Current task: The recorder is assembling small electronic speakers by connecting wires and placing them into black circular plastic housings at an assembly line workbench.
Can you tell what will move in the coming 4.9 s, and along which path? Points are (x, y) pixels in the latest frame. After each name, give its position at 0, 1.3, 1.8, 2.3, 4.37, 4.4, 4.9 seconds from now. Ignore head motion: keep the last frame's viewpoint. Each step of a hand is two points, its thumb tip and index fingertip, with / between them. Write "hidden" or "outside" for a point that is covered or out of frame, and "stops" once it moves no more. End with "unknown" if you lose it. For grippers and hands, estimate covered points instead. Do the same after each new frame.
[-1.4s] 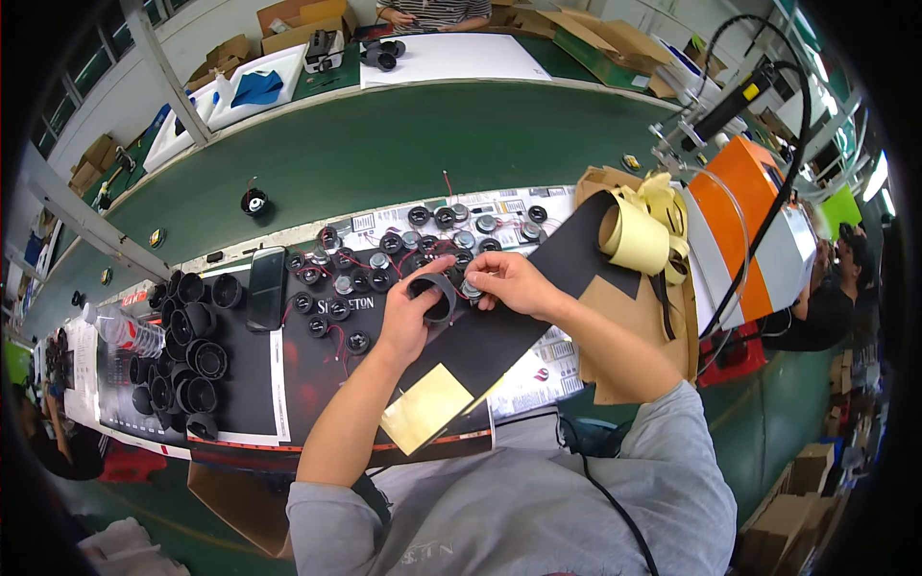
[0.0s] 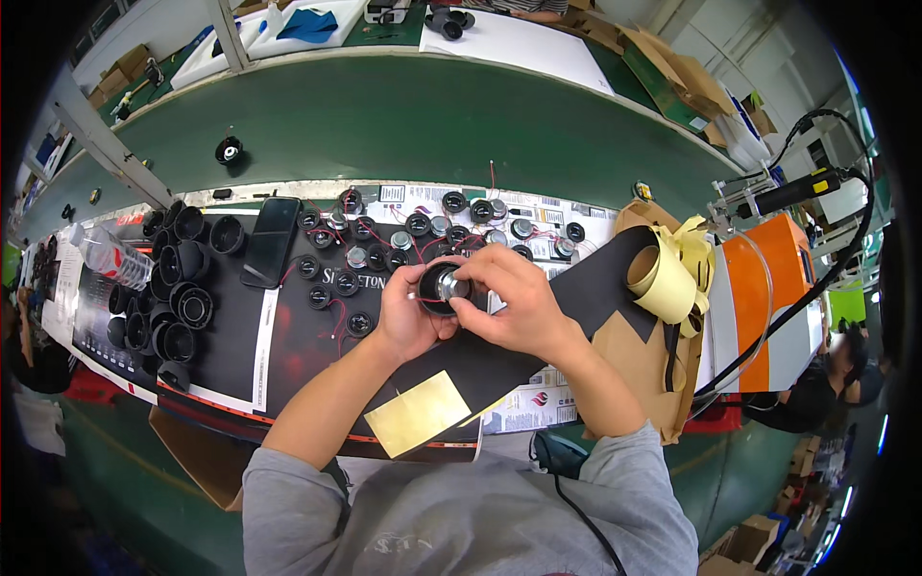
black round plastic housing: (442, 287) (451, 279) (458, 255) (465, 276) (489, 313) stops
small wired speaker: (451, 287) (444, 274) (454, 279) (463, 283) (486, 319) stops
left hand: (419, 254)/(465, 261) (423, 245)/(457, 248) (449, 266)/(450, 247) (466, 284)/(462, 261) (483, 319)/(498, 287) stops
right hand: (462, 302)/(463, 277) (461, 267)/(466, 240) (459, 244)/(465, 236) (487, 239)/(456, 234) (481, 389)/(485, 381) (481, 388)/(487, 379) (476, 391)/(480, 369)

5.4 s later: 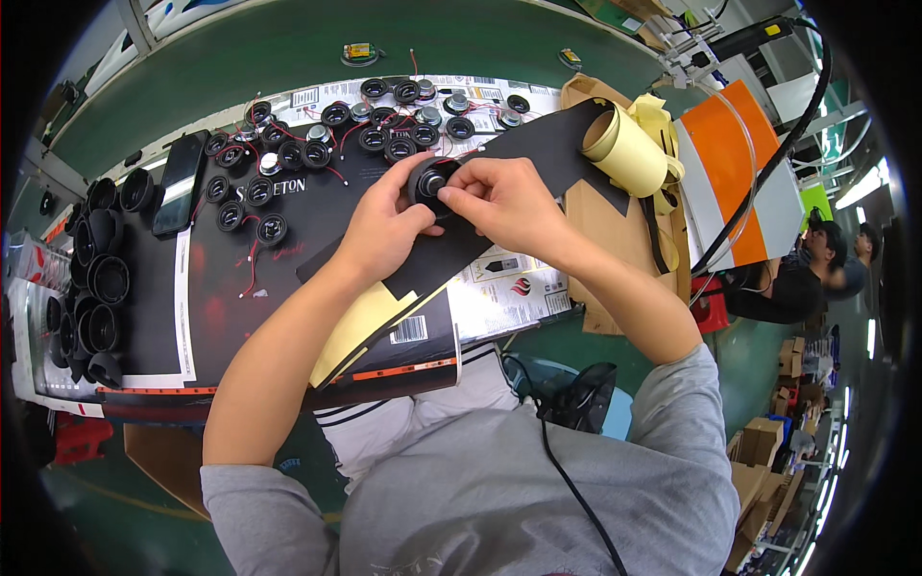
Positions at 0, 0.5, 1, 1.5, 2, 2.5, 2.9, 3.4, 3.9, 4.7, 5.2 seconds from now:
black round plastic housing: (435, 186) (421, 186) (285, 78) (112, 106) stops
black round plastic housing: (109, 278) (109, 278) (109, 278) (109, 278) (109, 278) (109, 278) (109, 278) (109, 278) (109, 278) (156, 277) (357, 147)
small wired speaker: (435, 184) (421, 180) (284, 133) (204, 115) (159, 108) stops
small wired speaker: hidden hidden hidden hidden (246, 117) (292, 72) (391, 170) (388, 159) (400, 181) (383, 195) (430, 124)
left hand: (429, 213)/(433, 159) (425, 169)/(425, 153) (289, 74)/(285, 59) (209, 67)/(189, 60) (260, 116)/(246, 112) (284, 47)/(304, 59) (383, 149)/(400, 160) (383, 151)/(393, 149) (364, 173)/(369, 178) (140, 275)/(136, 247) (343, 132)/(366, 120)
right hand: (446, 194)/(455, 197) (455, 190)/(475, 188) (453, 206)/(453, 209) (443, 209)/(443, 211) (447, 201)/(448, 206) (458, 183)/(456, 187) (402, 182)/(414, 178) (387, 163)/(381, 129) (395, 203)/(400, 170) (388, 210)/(388, 185) (431, 129)/(426, 118)

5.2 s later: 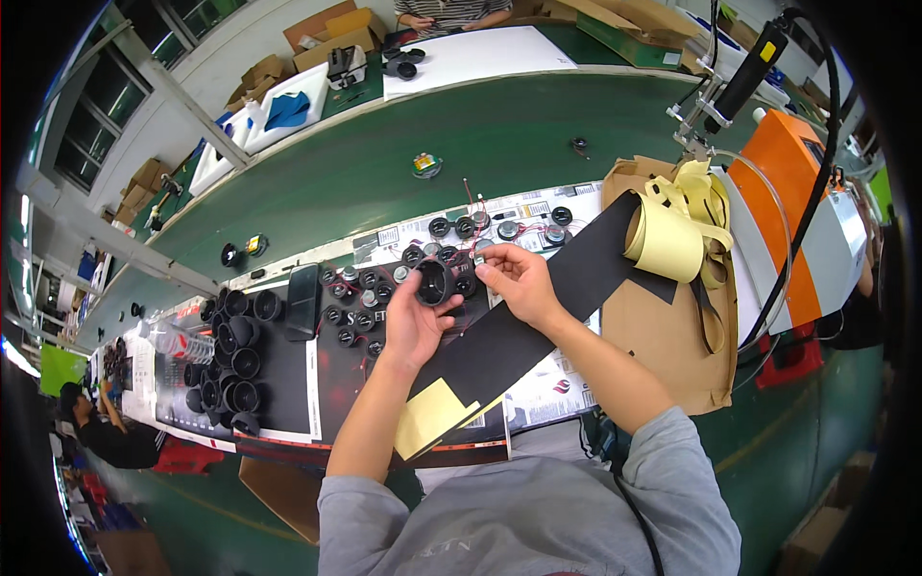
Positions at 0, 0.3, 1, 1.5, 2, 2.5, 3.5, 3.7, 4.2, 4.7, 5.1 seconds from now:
black round plastic housing: (431, 282) (443, 294) (452, 305) (448, 304) (464, 287) (470, 303) (477, 309) (489, 305) (480, 325) (477, 320) (469, 302)
small wired speaker: (480, 264) (461, 291) (447, 302) (445, 305) hidden hidden (479, 308) (484, 301) (478, 319) (474, 315) (440, 252)
left hand: (416, 276)/(434, 260) (416, 288)/(436, 269) (425, 297)/(452, 274) (426, 294)/(450, 274) (441, 286)/(435, 260) (462, 315)/(463, 293) (471, 317)/(468, 298) (459, 311)/(454, 299) (483, 318)/(470, 280) (483, 316)/(473, 276) (455, 298)/(465, 274)
right hand: (479, 270)/(477, 256) (468, 304)/(466, 279) (460, 313)/(458, 299) (457, 313)/(455, 298) (465, 285)/(467, 274) (461, 304)/(460, 297) (474, 272)/(459, 289) (484, 262)/(459, 289) (475, 281)/(450, 307) (470, 287)/(452, 300) (459, 315)/(455, 279)

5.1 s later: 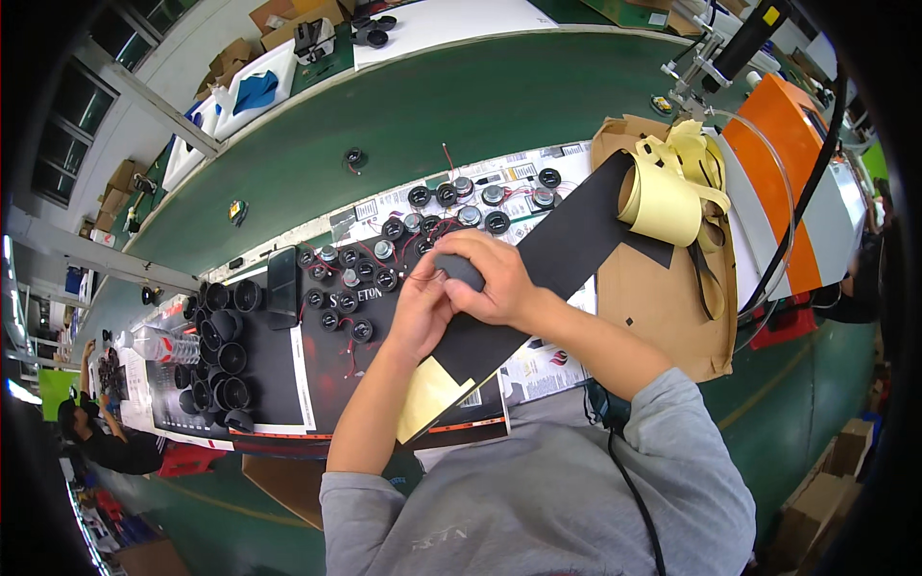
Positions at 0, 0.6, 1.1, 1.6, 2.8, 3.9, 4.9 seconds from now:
black round plastic housing: (458, 274) (400, 136) (252, 219) stops
black round plastic housing: (248, 295) (248, 295) (248, 295) (248, 295) (428, 274) (388, 278) (432, 275)
small wired speaker: (420, 213) (400, 136) (251, 218) stops
small wired speaker: (354, 158) (338, 161) (331, 162) (422, 325) (440, 270) (450, 242) (431, 251)
left hand: (443, 272)/(452, 245) (382, 152)/(371, 145) (329, 164)/(334, 162) (402, 327)/(409, 305) (401, 255)/(429, 244) (357, 254)/(392, 243) (394, 254)/(438, 244)
right hand: (448, 291)/(442, 252) (453, 275)/(454, 262) (456, 270)/(452, 252) (439, 320)/(431, 299) (450, 282)/(452, 261) (479, 242)/(478, 229) (455, 259)/(453, 251)

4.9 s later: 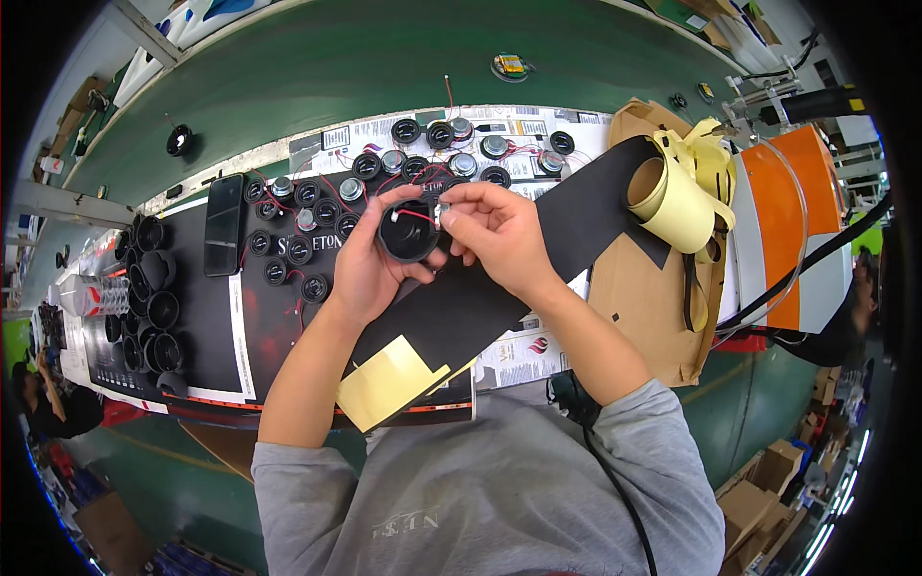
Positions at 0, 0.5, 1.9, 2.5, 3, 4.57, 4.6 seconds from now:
black round plastic housing: (408, 230) (412, 220) (418, 244) (401, 206) (463, 244) (456, 223) (456, 224)
small wired speaker: (441, 216) (438, 216) (417, 241) (377, 237) (418, 292) (414, 258) (419, 257)
left hand: (364, 198)/(421, 192) (367, 196)/(415, 183) (373, 199)/(432, 221) (395, 195)/(403, 182) (465, 235)/(475, 221) (433, 242)/(431, 225) (439, 249)/(439, 232)
right hand: (442, 216)/(438, 205) (448, 226)/(437, 203) (415, 237)/(422, 211) (433, 272)/(419, 245) (472, 364)/(463, 355) (467, 192)/(436, 207) (466, 194)/(435, 209)

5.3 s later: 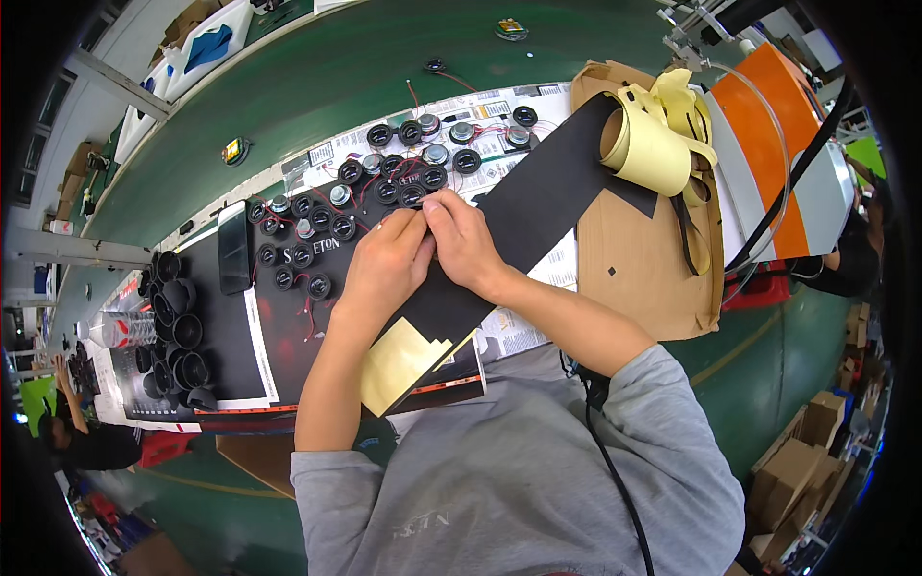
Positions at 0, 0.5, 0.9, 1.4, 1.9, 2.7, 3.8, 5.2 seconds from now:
black round plastic housing: hidden hidden (315, 121) (288, 121) (266, 122) stops
black round plastic housing: (202, 399) (202, 399) (202, 399) (202, 399) (202, 399) (208, 404) (384, 223) (417, 218)
small wired speaker: (434, 66) (434, 66) (434, 66) (434, 66) (422, 157) (398, 293) (392, 229) hidden
left hand: (428, 241)/(431, 218) (433, 239)/(435, 219) (324, 121)/(321, 107) (328, 89)/(338, 76) (363, 168)/(379, 158) (219, 399)/(197, 398) (348, 218)/(374, 192) (405, 237)/(403, 226)
right hand: (426, 205)/(424, 207) (430, 205)/(425, 207) (412, 207)/(413, 218) (396, 230)/(408, 240) (401, 215)/(410, 184) (408, 279)/(404, 261) (414, 248)/(414, 219) (412, 211)/(425, 195)

